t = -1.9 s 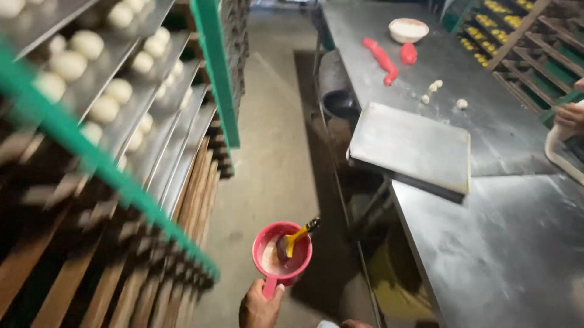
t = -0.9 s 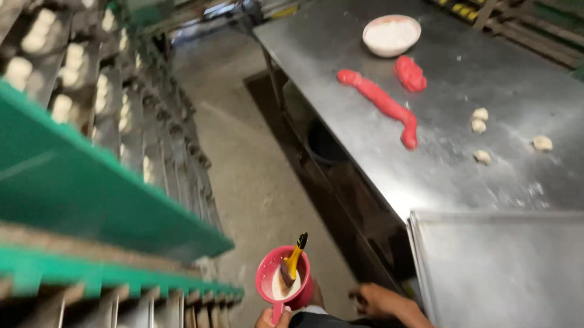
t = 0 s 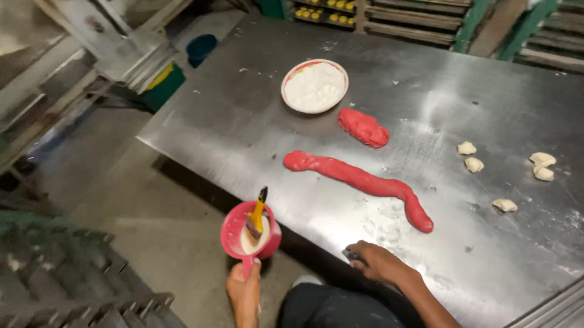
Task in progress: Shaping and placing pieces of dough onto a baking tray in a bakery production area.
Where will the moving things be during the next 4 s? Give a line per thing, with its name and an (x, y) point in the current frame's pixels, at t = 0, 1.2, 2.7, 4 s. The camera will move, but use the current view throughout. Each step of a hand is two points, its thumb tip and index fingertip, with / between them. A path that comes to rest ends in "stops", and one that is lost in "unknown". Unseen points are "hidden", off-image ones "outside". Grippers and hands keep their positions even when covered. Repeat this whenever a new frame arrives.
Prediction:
pink plastic dipper with yellow brush: (251, 231) (247, 107) stops
long red dough rope: (365, 181) (366, 177) (381, 209) (361, 188)
left hand: (258, 263)/(258, 267) (358, 194)/(368, 157) (377, 252)/(381, 219) (417, 278)/(431, 262)
right hand: (354, 266)/(350, 252) (405, 231)/(434, 224) (440, 282)/(443, 256) outside

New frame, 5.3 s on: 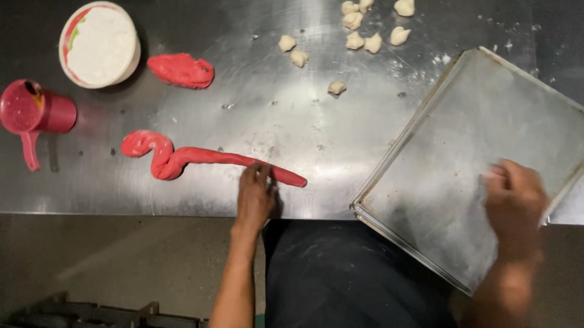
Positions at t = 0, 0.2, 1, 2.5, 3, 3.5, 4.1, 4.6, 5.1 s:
long red dough rope: (205, 156) (200, 155) (185, 154) (180, 142) (186, 145) (193, 145) stops
small white dough piece: (337, 87) (337, 87) (337, 87) (230, 217) (220, 231) (236, 190) (297, 201) (308, 199) (301, 193)
left hand: (276, 188)/(271, 168) (241, 184)/(239, 159) (237, 150)/(233, 126) (226, 221)/(225, 211) (213, 231)/(215, 225) (213, 188)/(219, 186) (277, 219)/(283, 197) (299, 205)/(298, 197) (300, 201)/(299, 189)
right hand: (490, 176)/(493, 174) (346, 184)/(347, 163) (268, 154)/(288, 132) (264, 190)/(272, 169) (258, 173)/(260, 164) (276, 182)/(279, 178) (286, 211)/(290, 194) (312, 199)/(309, 190) (308, 198)/(304, 189)

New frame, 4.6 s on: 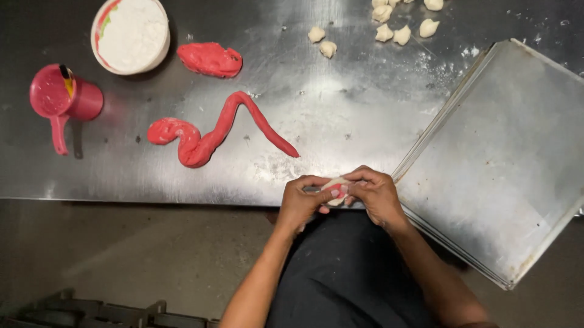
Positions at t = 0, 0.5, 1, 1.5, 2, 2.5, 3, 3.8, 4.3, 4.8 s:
small white dough piece: (336, 190) (328, 184) (316, 178) (314, 176) (340, 175) (368, 175) (400, 174) (547, 91) (547, 93) (550, 97)
small white dough piece: (328, 49) (328, 49) (328, 49) (328, 49) (328, 49) (328, 49) (328, 49) (289, 124) (261, 149) (270, 152)
left hand: (333, 192)/(331, 184) (331, 190)/(329, 179) (312, 175)/(316, 173) (304, 183)/(315, 159) (216, 176)/(222, 161) (237, 172)/(240, 157) (332, 72)/(319, 63) (289, 131)/(279, 121) (262, 154)/(253, 144) (266, 157)/(262, 148)
right hand: (344, 188)/(341, 179) (338, 187)/(334, 178) (315, 180)/(316, 175) (314, 180)/(314, 172) (320, 144)/(340, 127) (314, 140)/(339, 123) (413, 171)/(408, 163) (521, 107)/(553, 85) (551, 107)/(551, 87) (523, 117)/(542, 98)

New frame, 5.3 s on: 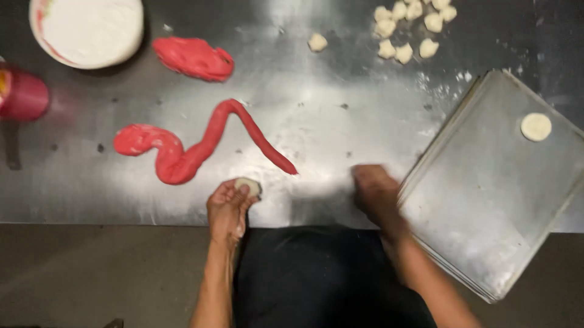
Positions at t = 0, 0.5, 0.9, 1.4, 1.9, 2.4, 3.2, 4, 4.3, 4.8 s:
small white dough piece: (247, 188) (201, 216) (248, 189) (324, 201) (333, 181) (323, 173) (319, 195) (321, 191) (321, 189) (418, 194)
small white dough piece: hidden hidden hidden hidden hidden hidden hidden (281, 145) (281, 145) (304, 153)
left hand: (245, 186)/(244, 178) (203, 211)/(207, 208) (249, 190)/(251, 180) (320, 217)/(326, 191) (326, 182)/(326, 174) (329, 178)/(322, 169) (319, 202)/(323, 178) (224, 207)/(229, 189) (247, 185)/(243, 172) (311, 153)/(314, 142)
right hand: (364, 171)/(364, 165) (272, 167)/(276, 161) (305, 191)/(310, 188) (330, 212)/(334, 198) (340, 174)/(331, 170) (336, 172)/(327, 165) (321, 198)/(324, 186) (324, 155)/(350, 139) (320, 159)/(347, 141) (425, 194)/(423, 183)

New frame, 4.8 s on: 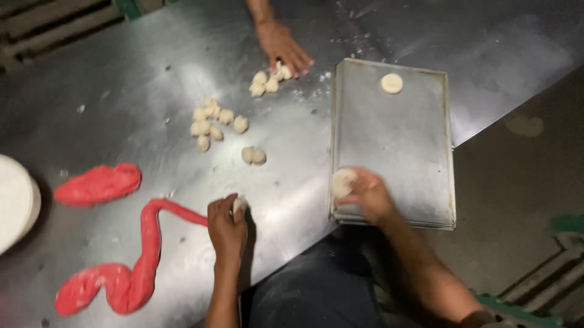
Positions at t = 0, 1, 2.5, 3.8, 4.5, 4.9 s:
small white dough piece: (343, 183) (389, 105) (394, 105) stops
small white dough piece: (239, 206) (233, 227) (271, 234) (267, 213) (270, 216) (269, 218)
left hand: (239, 205)/(235, 194) (230, 230)/(224, 217) (273, 254)/(258, 227) (263, 210)/(261, 209) (268, 215)/(267, 210) (263, 219)/(260, 212)
right hand: (349, 180)/(343, 171) (385, 121)/(391, 106) (275, 241)/(269, 232) (278, 211)/(269, 204) (279, 222)/(266, 203) (272, 225)/(261, 210)

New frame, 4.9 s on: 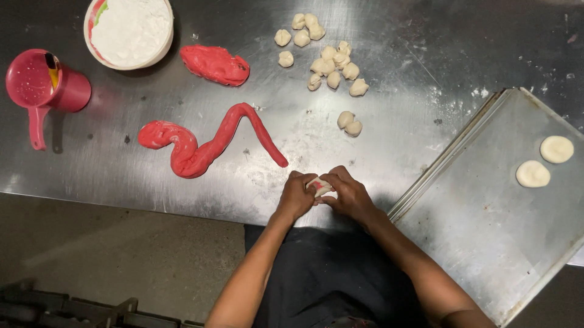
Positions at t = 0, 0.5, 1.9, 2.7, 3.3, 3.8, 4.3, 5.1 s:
small white dough piece: (320, 188) (317, 187) (328, 187) (422, 200) (512, 212) (502, 195) (499, 201) (499, 201)
small white dough piece: (353, 128) (353, 128) (353, 128) (353, 128) (352, 118) (312, 155) (237, 197) (217, 199)
left hand: (316, 185)/(317, 178) (315, 193)/(314, 186) (206, 193)/(208, 182) (218, 193)/(220, 182) (361, 141)/(368, 122) (319, 156)/(318, 145) (235, 200)/(233, 188) (205, 194)/(210, 197)
right hand: (321, 197)/(321, 177) (321, 191)/(320, 180) (331, 190)/(333, 182) (330, 159)/(350, 149) (503, 210)/(507, 203) (479, 211)/(506, 196) (337, 172)/(338, 163) (287, 177)/(289, 174)

